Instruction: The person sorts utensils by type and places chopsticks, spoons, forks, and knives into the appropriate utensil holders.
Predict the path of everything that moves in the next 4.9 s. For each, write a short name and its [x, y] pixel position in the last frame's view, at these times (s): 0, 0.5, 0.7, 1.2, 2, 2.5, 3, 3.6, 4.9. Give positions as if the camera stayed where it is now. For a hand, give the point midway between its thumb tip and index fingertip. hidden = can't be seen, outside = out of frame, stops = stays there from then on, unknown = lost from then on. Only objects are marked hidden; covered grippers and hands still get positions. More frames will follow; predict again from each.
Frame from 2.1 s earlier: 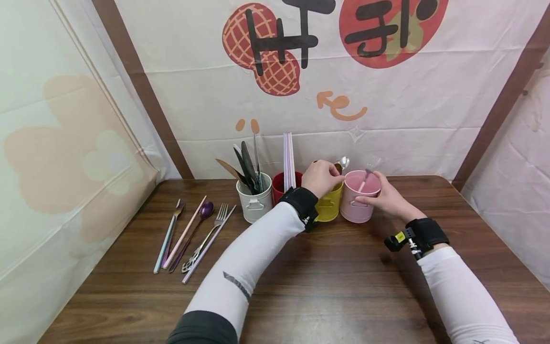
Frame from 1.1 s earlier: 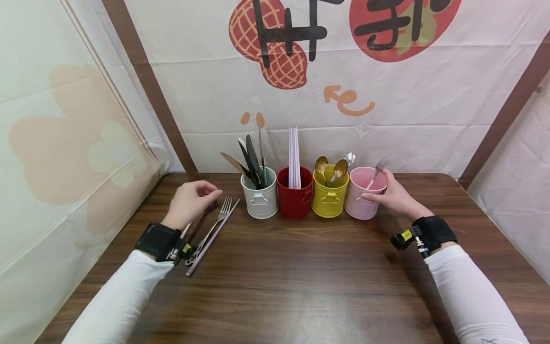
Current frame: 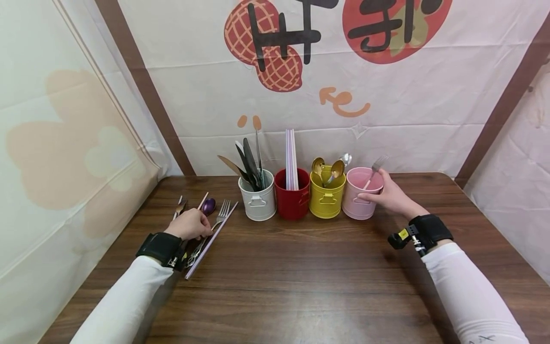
silver fork with ornate handle: [209, 233] [209, 234] [209, 232] [204, 223] [213, 152] [292, 140] [344, 146] [353, 173] [354, 175]
left hand: [200, 233] [200, 233] [199, 233] [196, 223] [207, 155] [283, 143] [333, 148] [342, 170] [338, 177]

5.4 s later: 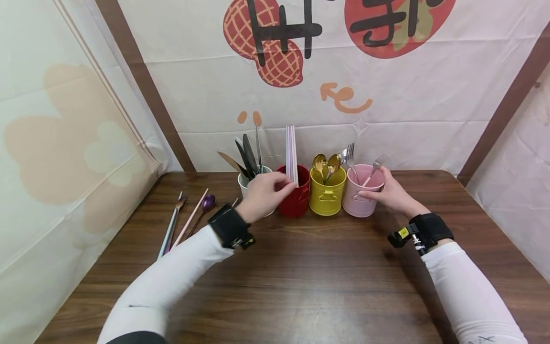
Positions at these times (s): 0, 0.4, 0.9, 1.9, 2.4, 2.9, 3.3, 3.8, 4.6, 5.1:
lavender chopstick: [235, 202] [235, 202] [235, 202] [211, 235] [200, 215] [181, 174] [177, 148] [217, 125] [272, 150] [277, 165]
left hand: [284, 186] [220, 193] [206, 222] [203, 234] [193, 214] [175, 177] [177, 153] [213, 129] [264, 156] [267, 171]
right hand: [356, 179] [356, 179] [356, 180] [314, 157] [282, 179] [282, 178] stops

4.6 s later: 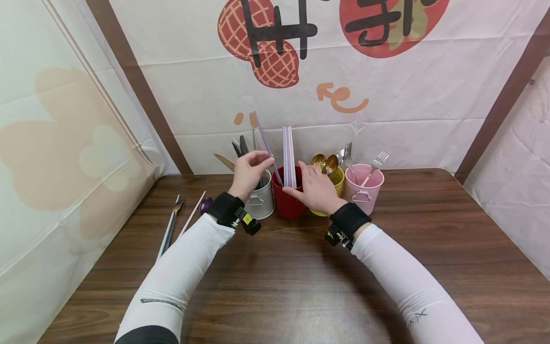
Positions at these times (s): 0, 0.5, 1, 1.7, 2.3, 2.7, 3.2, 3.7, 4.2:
lavender chopstick: [269, 151] [274, 166] [275, 167] [289, 161] hidden hidden hidden hidden hidden
pink chopstick: [188, 222] [188, 222] [188, 222] [188, 222] [188, 222] [188, 222] [185, 225] [179, 209] [172, 173]
left hand: [261, 158] [264, 172] [260, 173] [207, 182] [165, 198] [174, 216] [175, 228] [170, 213] [168, 180]

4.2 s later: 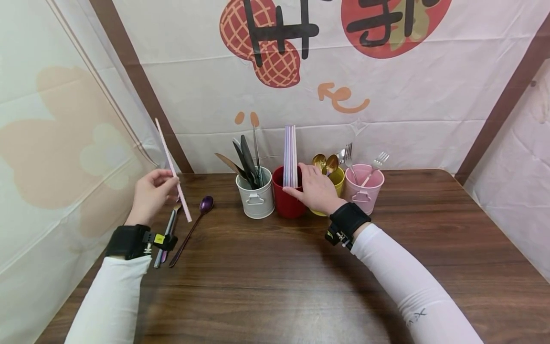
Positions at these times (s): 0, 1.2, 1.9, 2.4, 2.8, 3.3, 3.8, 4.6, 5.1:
pink chopstick: [174, 172] [243, 134] [275, 158] [279, 162] [282, 159] stops
left hand: [169, 178] [243, 143] [265, 165] [264, 171] [245, 175] [178, 184] [155, 215] [159, 227] [156, 229]

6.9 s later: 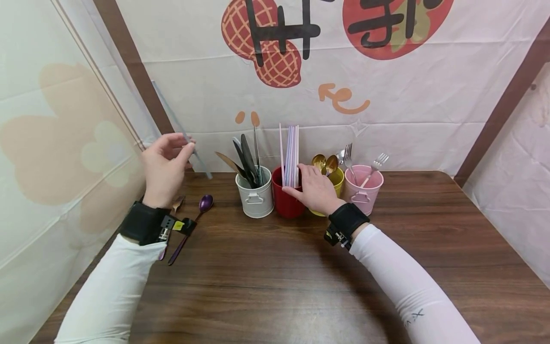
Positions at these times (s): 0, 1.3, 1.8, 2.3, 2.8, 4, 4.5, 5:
light blue chopstick: [183, 132] [268, 156] [273, 164] [287, 159] hidden hidden hidden hidden
left hand: [181, 142] [260, 163] [264, 173] [252, 173] [210, 172] [183, 226] [185, 228] [184, 221]

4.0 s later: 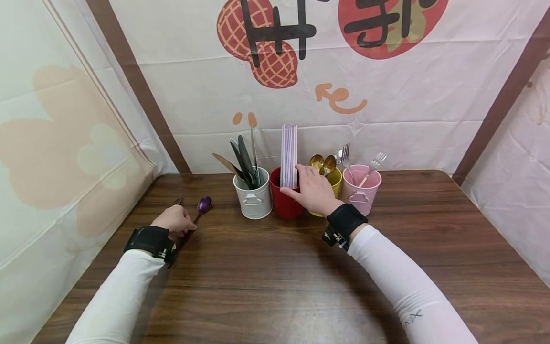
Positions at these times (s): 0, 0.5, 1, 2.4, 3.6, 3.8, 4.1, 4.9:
long purple spoon: [189, 230] [189, 231] [189, 226] [270, 157] [316, 172] [315, 170] [323, 168] [323, 168]
left hand: [181, 228] [183, 231] [182, 223] [262, 157] [303, 178] [303, 175] [298, 174] [212, 177]
right hand: [277, 177] [277, 178] [278, 177] [322, 176] stops

